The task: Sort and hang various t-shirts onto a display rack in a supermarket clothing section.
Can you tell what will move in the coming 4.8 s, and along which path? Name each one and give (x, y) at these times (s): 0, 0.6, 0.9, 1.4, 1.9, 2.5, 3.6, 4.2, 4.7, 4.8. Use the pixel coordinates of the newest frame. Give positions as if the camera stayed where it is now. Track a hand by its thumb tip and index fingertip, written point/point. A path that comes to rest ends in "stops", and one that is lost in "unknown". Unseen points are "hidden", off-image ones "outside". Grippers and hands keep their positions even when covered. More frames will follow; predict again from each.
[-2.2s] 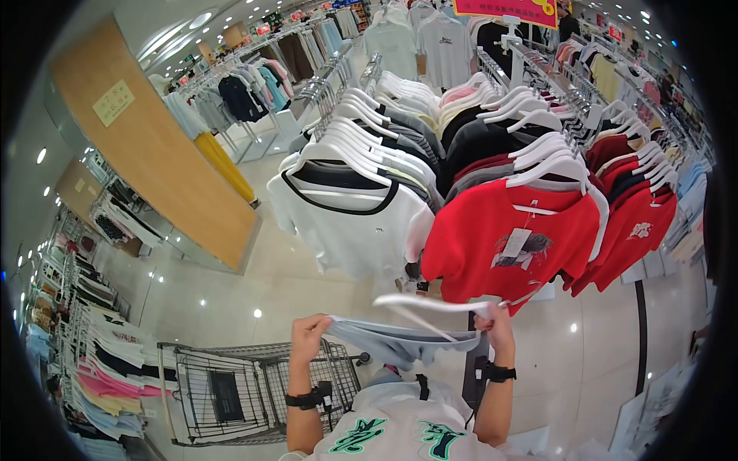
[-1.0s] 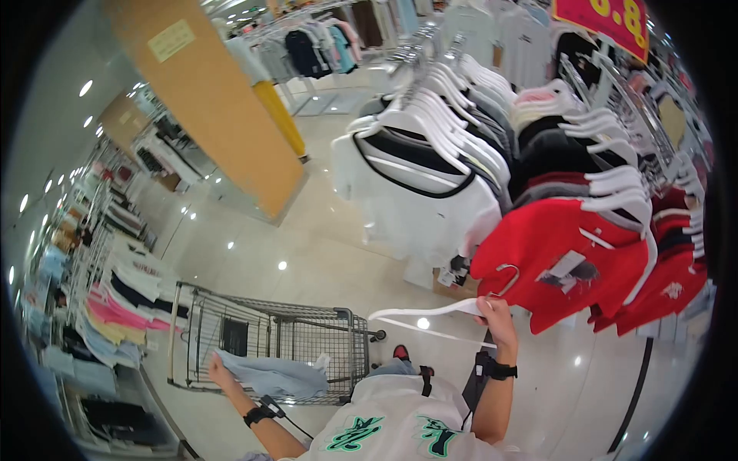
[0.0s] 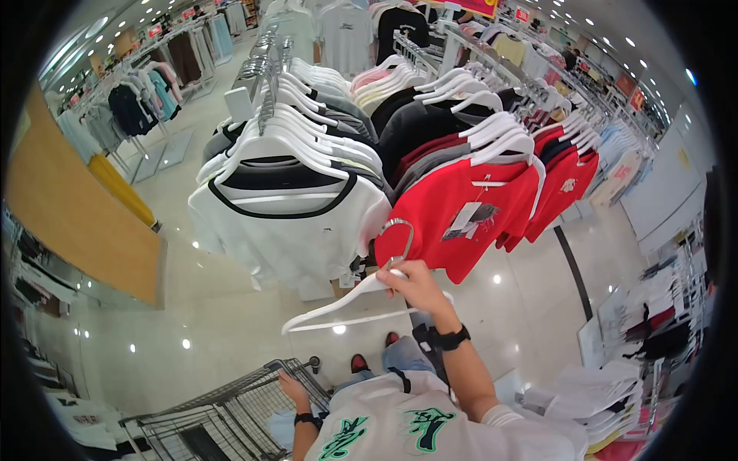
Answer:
white hanger: (369, 294) (301, 210) (247, 184) (262, 178) stops
white t-shirt with black neckline: (288, 240) (288, 240) (288, 240) (288, 240) (288, 240) (288, 240) (300, 253) (368, 305) (337, 337) (337, 332)
left hand: (278, 365)/(280, 365) (292, 368)/(274, 366) (290, 369)/(275, 368) (288, 367)/(273, 366) (284, 364)/(271, 361) (283, 363)/(270, 362) (284, 362)/(268, 361) (286, 363)/(271, 363) (311, 341)/(301, 319) (312, 337)/(309, 320)
right hand: (378, 272)/(382, 284) (321, 184)/(319, 194) (250, 147)/(265, 163) (278, 164)/(287, 160) (344, 197)/(354, 175) (347, 201)/(355, 174) (385, 228)/(386, 226) (349, 281)/(357, 280) (337, 309)/(344, 305) (347, 304)/(352, 301)

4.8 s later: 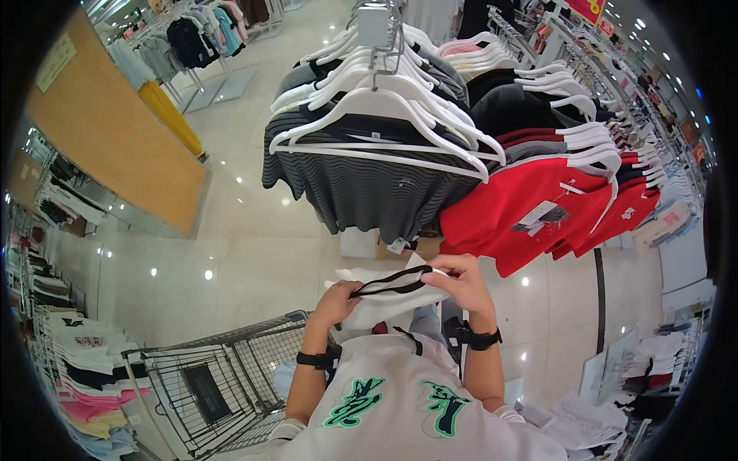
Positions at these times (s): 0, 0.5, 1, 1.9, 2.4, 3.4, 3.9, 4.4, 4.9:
white t-shirt with black neckline: (386, 300) (385, 289) (360, 282) (306, 322) (222, 374) hidden hidden hidden hidden
dark striped t-shirt: (371, 188) (371, 188) (371, 188) (371, 188) (371, 188) (371, 188) (371, 188) (362, 206) (359, 213)
left hand: (361, 300)/(361, 282) (312, 283)/(310, 281) (328, 270)/(331, 272) (279, 336)/(268, 321) (189, 411)/(179, 401) (259, 128)/(261, 123) (287, 101)/(290, 106) (240, 146)/(264, 141) (241, 151)/(252, 161)
right hand: (422, 276)/(426, 273) (450, 247)/(450, 251) (402, 263)/(401, 261) (392, 271)/(383, 269) (452, 230)/(445, 233) (467, 137)/(467, 130) (456, 145)/(455, 137) (475, 176)/(472, 170) (467, 182)/(462, 184)

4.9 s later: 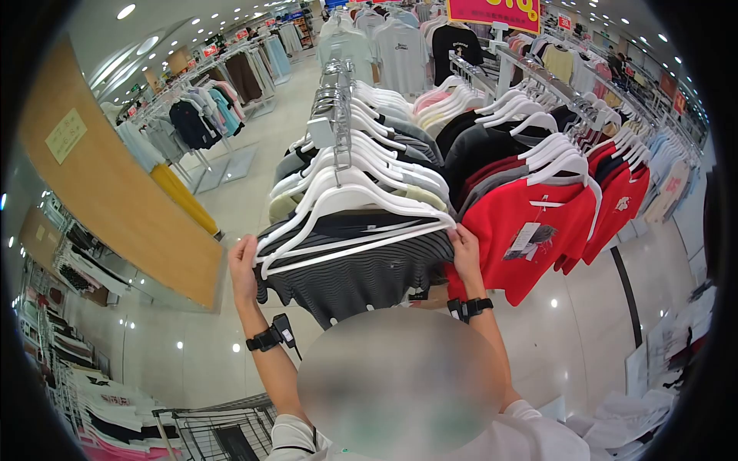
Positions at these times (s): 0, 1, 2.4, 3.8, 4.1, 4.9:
dark striped t-shirt: (355, 274) (367, 309) (260, 408) (311, 426) stops
pale green t-shirt: (283, 207) (283, 207) (283, 207) (283, 207) (283, 207) (349, 260)
left hand: (250, 235)/(260, 242) (310, 302)/(309, 305) (221, 418)/(205, 406) (327, 365)/(325, 371) (331, 369)/(329, 374) (330, 370)/(329, 375)
right hand: (447, 229)/(444, 231) (409, 276)/(411, 284) (379, 320)/(376, 326) (440, 196)/(438, 195) (413, 193)/(420, 184) (429, 216)/(432, 212)

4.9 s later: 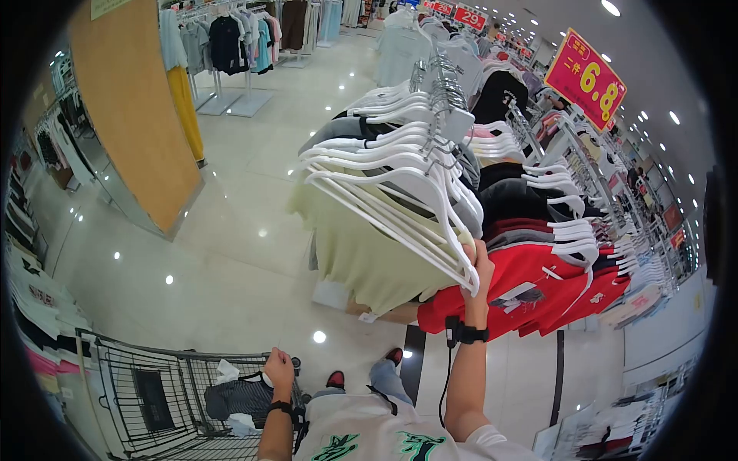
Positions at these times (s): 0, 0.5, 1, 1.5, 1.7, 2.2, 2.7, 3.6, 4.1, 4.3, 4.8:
pale green t-shirt: (371, 251) (389, 257) (417, 312) (410, 349) (393, 350) (365, 344) (351, 351) (410, 410) (274, 441) (277, 400) (296, 401)
left hand: (284, 351)/(281, 355) (283, 349)/(281, 353) (284, 350)/(281, 353) (344, 346)/(339, 324) (358, 339)/(361, 312) (291, 337)/(297, 330) (266, 350)/(266, 340) (284, 427)/(272, 407) (176, 412)/(169, 407) (231, 397)/(221, 393) (296, 397)/(287, 396)
right hand: (465, 243)/(465, 240) (485, 258)/(481, 263) (456, 287)/(453, 289) (420, 325)/(418, 324) (426, 337)/(424, 336) (417, 329)/(420, 333) (408, 320)/(404, 326) (426, 360)/(413, 359) (524, 254)/(518, 244) (509, 241)/(505, 230) (491, 224)/(493, 222)

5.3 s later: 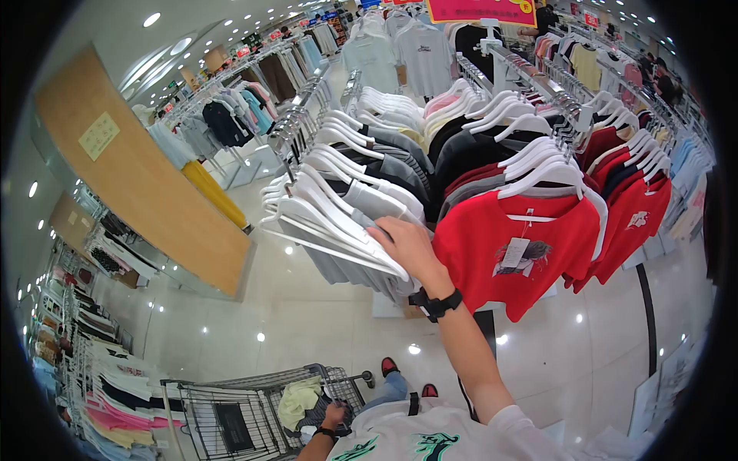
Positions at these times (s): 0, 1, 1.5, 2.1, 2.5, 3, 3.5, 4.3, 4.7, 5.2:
grey t-shirt: (352, 259) (362, 286) (411, 381) (425, 363) (407, 355) (389, 347) (255, 380) (303, 412) stops
left hand: (345, 404)/(345, 401) (344, 404)/(345, 402) (350, 383)/(345, 376) (397, 361)/(409, 350) (352, 348)/(355, 347) (389, 360)/(390, 345) (212, 372)/(205, 363) (316, 406)/(316, 409) (336, 406)/(343, 407) (336, 408)/(345, 408)
right hand: (369, 229)/(378, 227) (392, 302)/(395, 303) (410, 360)/(412, 361) (470, 355)/(471, 357) (500, 317)/(498, 325) (394, 349)/(394, 349) (434, 335)/(430, 341) (436, 273)/(431, 281) (408, 201)/(407, 194) (394, 192)/(397, 189)

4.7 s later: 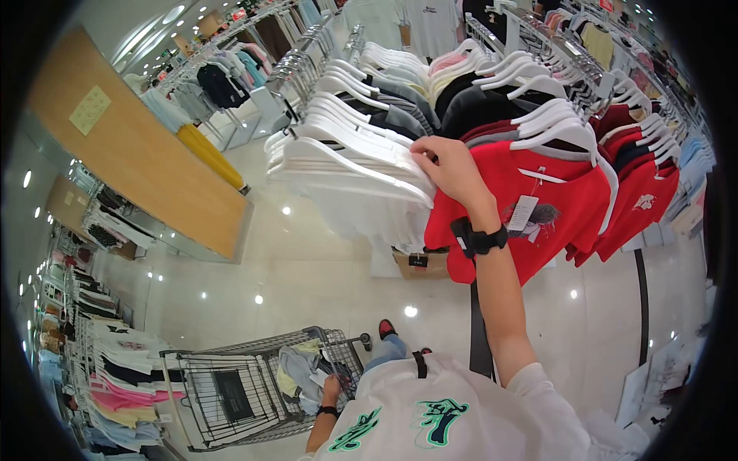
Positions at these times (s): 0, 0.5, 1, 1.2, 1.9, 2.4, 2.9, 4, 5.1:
white t-shirt: (363, 213) (363, 213) (363, 213) (363, 213) (353, 223) (353, 220) (382, 220) (392, 325) (369, 286)
left hand: (335, 369)/(342, 370) (336, 372)/(344, 372) (335, 371)/(344, 372) (336, 371)/(343, 371) (329, 352)/(333, 353) (338, 348)/(345, 349) (336, 348)/(346, 349) (335, 321)/(324, 306) (337, 270)/(350, 265)
right hand: (420, 150)/(419, 143) (404, 141)/(407, 139) (361, 134)/(361, 124) (369, 139)/(372, 132) (371, 162)/(375, 149) (398, 173)/(406, 167) (433, 219)/(432, 210) (380, 302)/(381, 302) (386, 265)/(381, 265)

